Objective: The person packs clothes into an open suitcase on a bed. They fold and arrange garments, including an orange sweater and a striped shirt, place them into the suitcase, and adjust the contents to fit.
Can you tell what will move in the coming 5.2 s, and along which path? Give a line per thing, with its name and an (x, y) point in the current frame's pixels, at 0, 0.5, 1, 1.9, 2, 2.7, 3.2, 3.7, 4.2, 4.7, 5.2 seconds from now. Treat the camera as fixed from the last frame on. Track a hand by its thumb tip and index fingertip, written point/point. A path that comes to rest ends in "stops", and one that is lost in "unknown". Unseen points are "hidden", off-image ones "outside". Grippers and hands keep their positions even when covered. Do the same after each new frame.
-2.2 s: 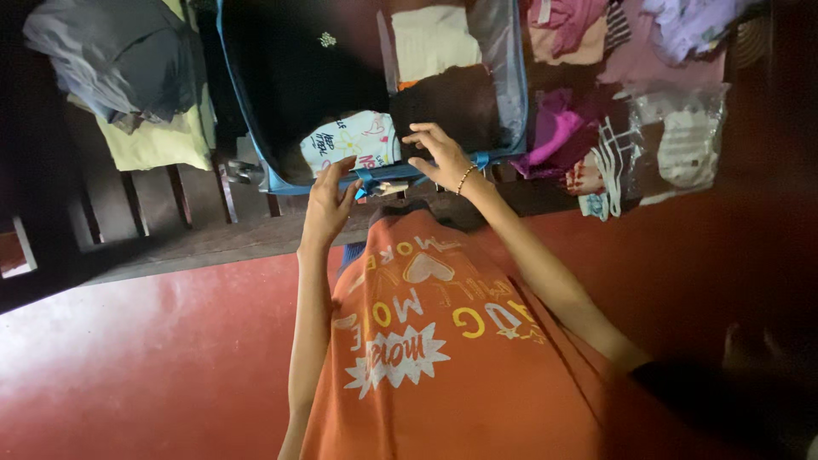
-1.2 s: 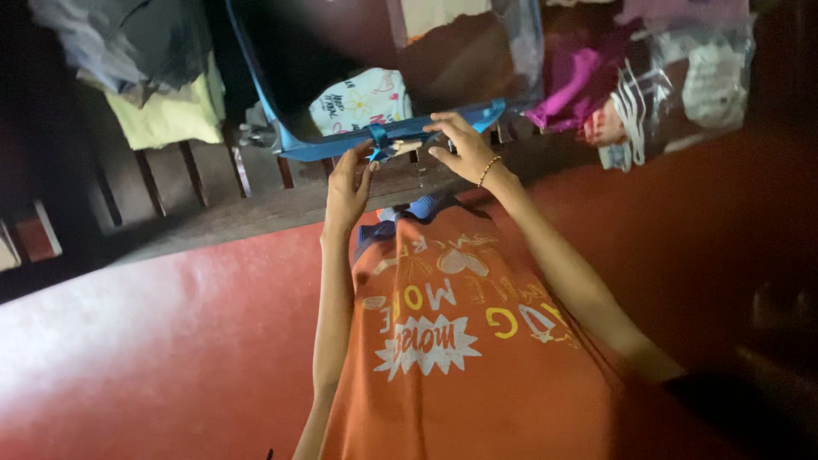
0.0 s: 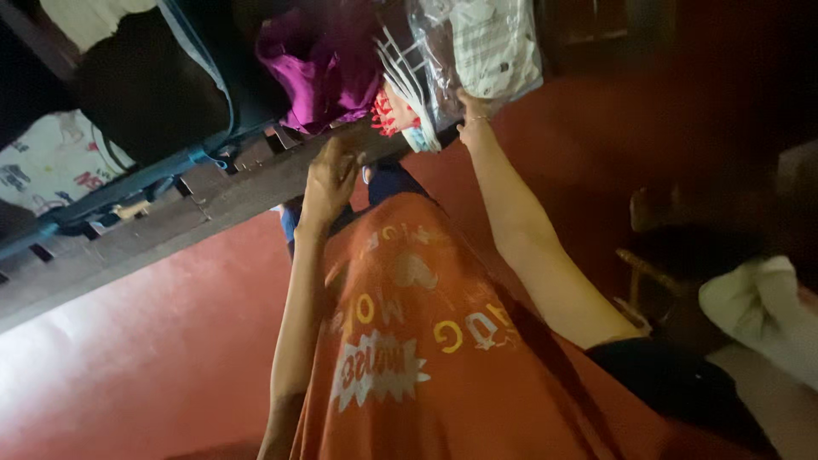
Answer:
white garment in clear plastic bag: (486, 46) (484, 32) outside outside outside outside outside outside stops
blue, white and navy striped towel: (419, 79) (419, 79) (419, 79) (419, 79) (419, 79) (419, 79) (419, 79) (419, 79) (419, 79) (464, 69) (455, 44)
left hand: (358, 157)/(349, 143) (337, 154)/(326, 136) (291, 114)/(275, 88) outside outside outside outside (167, 24)/outside (356, 110)/(327, 74) (386, 144)/(366, 114) (456, 129)/(441, 65)
right hand: (455, 72)/(462, 78) (476, 43)/(460, 64) outside outside outside (97, 24)/outside (119, 24)/outside (245, 58)/(222, 27) (409, 72)/(428, 48) (456, 81)/(449, 93) (476, 35)/(475, 28)

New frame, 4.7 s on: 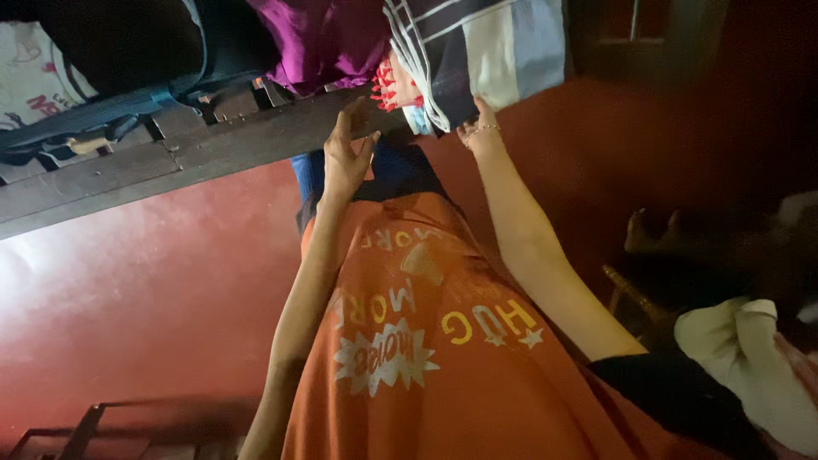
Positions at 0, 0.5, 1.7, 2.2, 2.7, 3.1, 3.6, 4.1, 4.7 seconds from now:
blue, white and navy striped towel: (483, 54) (477, 22) (140, 111) outside outside (80, 49) (49, 45) outside outside
left hand: (382, 124)/(363, 85) (461, 120)/(456, 44) outside outside outside (12, 225)/outside outside outside outside
right hand: (471, 66)/(462, 78) (501, 17)/(502, 8) outside outside outside (284, 1)/outside outside outside (139, 89)/(69, 16)

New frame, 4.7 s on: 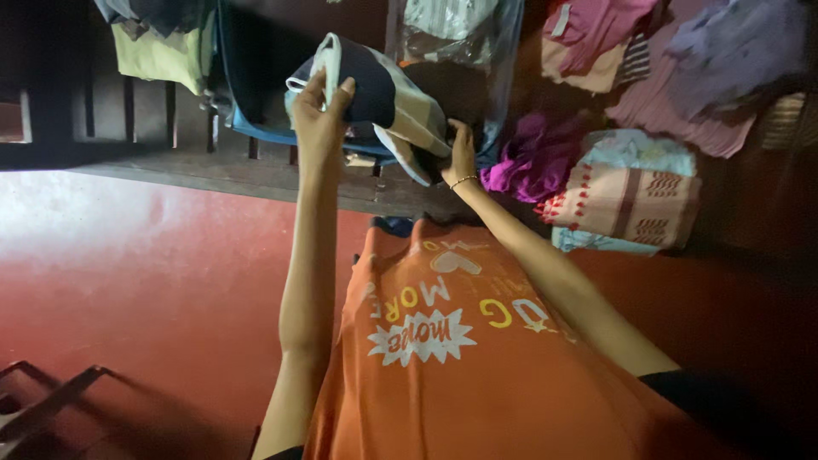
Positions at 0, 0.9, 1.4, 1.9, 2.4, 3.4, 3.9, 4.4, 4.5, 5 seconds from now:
blue, white and navy striped towel: (383, 102) (418, 18) (428, 92) outside (440, 80) (437, 104) (445, 78) (439, 95) (439, 100) (436, 103)
left hand: (348, 88)/(345, 73) (355, 109)/(345, 94) (372, 141)/(372, 125) outside (379, 133)/(384, 112) (379, 167)/(369, 133) (403, 23)/(396, 13) (424, 96)/(414, 63) (421, 135)/(419, 108) (411, 144)/(412, 119)

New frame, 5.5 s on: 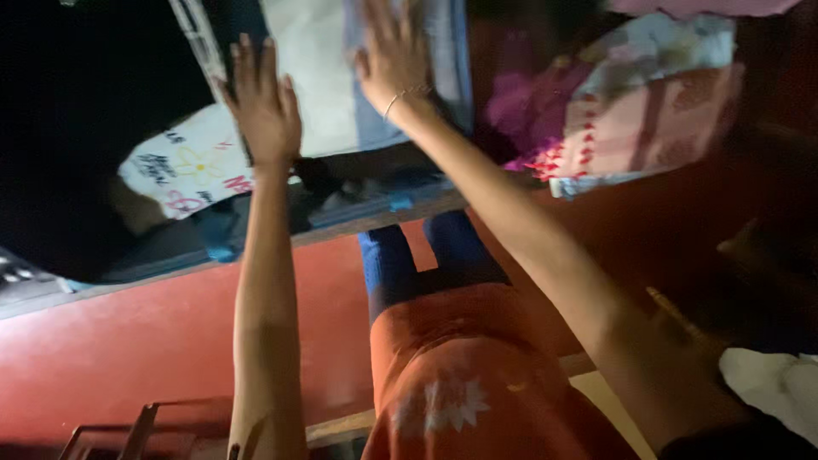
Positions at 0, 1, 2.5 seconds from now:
blue, white and navy striped towel: (313, 70) (324, 94) (324, 94)
magenta garment: (530, 109) (530, 109) outside
left hand: (286, 70)/(266, 28) (461, 176)/(468, 161) outside
right hand: (340, 33)/outside (539, 114)/(590, 88) unknown

